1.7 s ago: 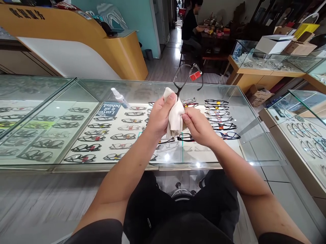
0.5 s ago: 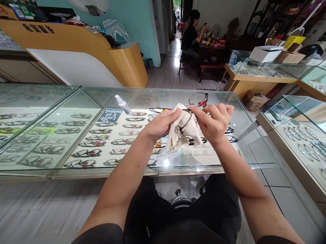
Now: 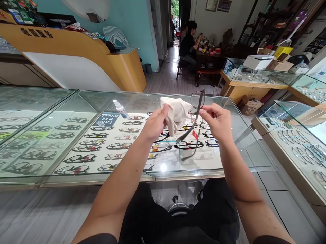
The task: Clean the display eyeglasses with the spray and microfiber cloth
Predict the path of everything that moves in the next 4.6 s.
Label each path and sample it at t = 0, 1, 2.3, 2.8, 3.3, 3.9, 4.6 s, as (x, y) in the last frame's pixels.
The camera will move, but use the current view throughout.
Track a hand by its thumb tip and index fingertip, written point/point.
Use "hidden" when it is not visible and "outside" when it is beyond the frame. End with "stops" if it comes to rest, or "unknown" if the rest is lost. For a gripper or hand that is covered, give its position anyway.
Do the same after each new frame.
dark eyeglasses with red tag: (197, 115) (183, 128) (196, 113) (204, 107) (209, 107) (211, 86) (195, 46)
white microfiber cloth: (174, 113) (180, 123) (90, 135) (78, 144) stops
left hand: (169, 104)/(174, 113) (185, 111)/(179, 121) (96, 114)/(87, 116) (126, 121)/(114, 114) (198, 119)/(201, 123) (190, 90)/(190, 89) (152, 38)/(145, 32)
right hand: (199, 110)/(198, 112) (184, 124)/(186, 129) (198, 111)/(195, 116) (204, 103)/(204, 110) (211, 100)/(211, 113) (243, 98)/(232, 99) (242, 53)/(238, 50)

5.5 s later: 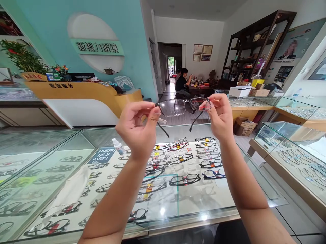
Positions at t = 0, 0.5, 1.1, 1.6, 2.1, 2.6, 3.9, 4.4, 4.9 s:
dark eyeglasses with red tag: (184, 106) (188, 105) (179, 100) (180, 101) (180, 101) (180, 101) (183, 103) stops
left hand: (160, 109)/(155, 107) (174, 114)/(165, 105) (166, 109)/(153, 97) (167, 110)/(157, 97) (167, 110)/(157, 98) (171, 111)/(153, 96) (176, 115)/(159, 102) (171, 111)/(158, 98) (172, 111)/(162, 100)
right hand: (208, 103)/(208, 103) (210, 101)/(208, 101) (193, 111)/(201, 95) (196, 109)/(202, 94) (196, 109)/(202, 96) (195, 111)/(200, 95) (195, 111)/(199, 97) (195, 111)/(204, 96) (197, 111)/(208, 94)

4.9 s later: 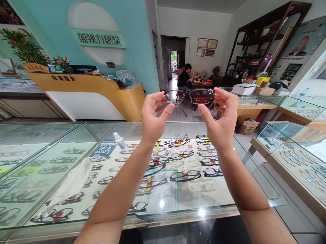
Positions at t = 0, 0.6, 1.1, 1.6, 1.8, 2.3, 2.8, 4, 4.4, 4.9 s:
dark eyeglasses with red tag: (188, 96) (185, 97) (184, 98) (187, 96) (188, 96) (181, 97) (181, 97) (179, 98) (180, 98) (183, 101)
left hand: (174, 107)/(165, 95) (174, 107)/(160, 95) (175, 109)/(159, 95) (175, 107)/(162, 95) (176, 109)/(163, 95) (177, 110)/(152, 92) (178, 111)/(151, 92) (178, 109)/(153, 91) (177, 109)/(152, 90) (181, 115)/(158, 92)
right hand: (201, 107)/(213, 89) (200, 106)/(206, 94) (199, 106)/(204, 93) (201, 106)/(210, 90) (202, 105)/(211, 87) (196, 108)/(205, 89) (197, 108)/(205, 89) (194, 110)/(205, 93) (199, 109)/(206, 92) (211, 101)/(209, 101)

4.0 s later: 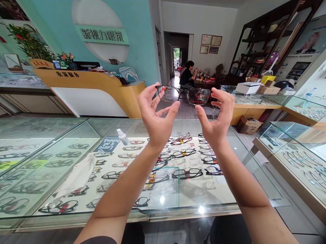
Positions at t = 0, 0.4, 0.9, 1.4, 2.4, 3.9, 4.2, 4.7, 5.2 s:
dark eyeglasses with red tag: (184, 95) (184, 95) (188, 98) (189, 99) (192, 114) (189, 102) (187, 103) (195, 135) (189, 161)
left hand: (182, 106)/(157, 87) (182, 107)/(157, 87) (185, 112)/(162, 89) (184, 110)/(164, 88) (189, 124)/(178, 95) (191, 108)/(189, 110) (188, 107)/(186, 112) (190, 136)/(189, 136) (188, 160)/(187, 160)
right hand: (199, 108)/(210, 90) (204, 107)/(212, 89) (216, 99)/(214, 98) (216, 99)/(214, 98) (199, 114)/(199, 114) (190, 113)/(187, 109) (186, 119)/(181, 110) (225, 126)/(233, 141) (219, 127)/(229, 139)

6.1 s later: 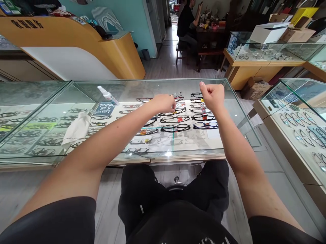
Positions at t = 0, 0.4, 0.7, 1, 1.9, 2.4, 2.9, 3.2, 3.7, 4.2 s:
black eyeglasses with yellow tag: (175, 110) (176, 107) (178, 93) (168, 85) (164, 91) (161, 90) (165, 93) (165, 93) (169, 96) (144, 83)
left hand: (174, 112)/(173, 111) (176, 108)/(175, 108) (178, 95)/(176, 96) (169, 88)/(167, 89) (162, 94)/(164, 97) (159, 91)/(160, 95) (163, 97)/(163, 100) (163, 95)/(164, 98) (165, 98)/(167, 101) (144, 82)/(146, 89)
right hand: (201, 83)/(212, 95) (201, 83)/(212, 95) (197, 87)/(202, 96) (180, 81)/(183, 92) (163, 101)/(170, 105) (179, 88)/(180, 93) (193, 81)/(192, 81) (180, 93)/(181, 89) (172, 103)/(172, 92) (175, 99)/(178, 101)

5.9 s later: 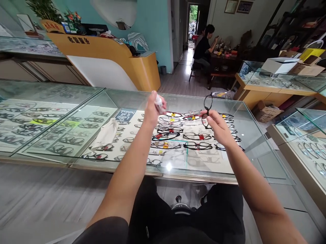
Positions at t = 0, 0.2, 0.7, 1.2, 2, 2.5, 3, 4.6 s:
white microfiber cloth: (106, 134) (106, 134) (106, 134) (106, 134) (106, 134) (106, 134) (106, 134) (92, 137)
small spray bottle: hidden (179, 117) (185, 121) (189, 121) (152, 102) (136, 105) hidden (138, 109)
black eyeglasses with yellow tag: (207, 111) (201, 115) (196, 120) (205, 113) (208, 111) stops
right hand: (207, 117)/(200, 115) (203, 122)/(195, 120) (198, 127)/(189, 127) (207, 118)/(198, 117) (210, 115)/(202, 115) (211, 114)/(204, 114) (211, 114)/(205, 113) (210, 116)/(203, 115)

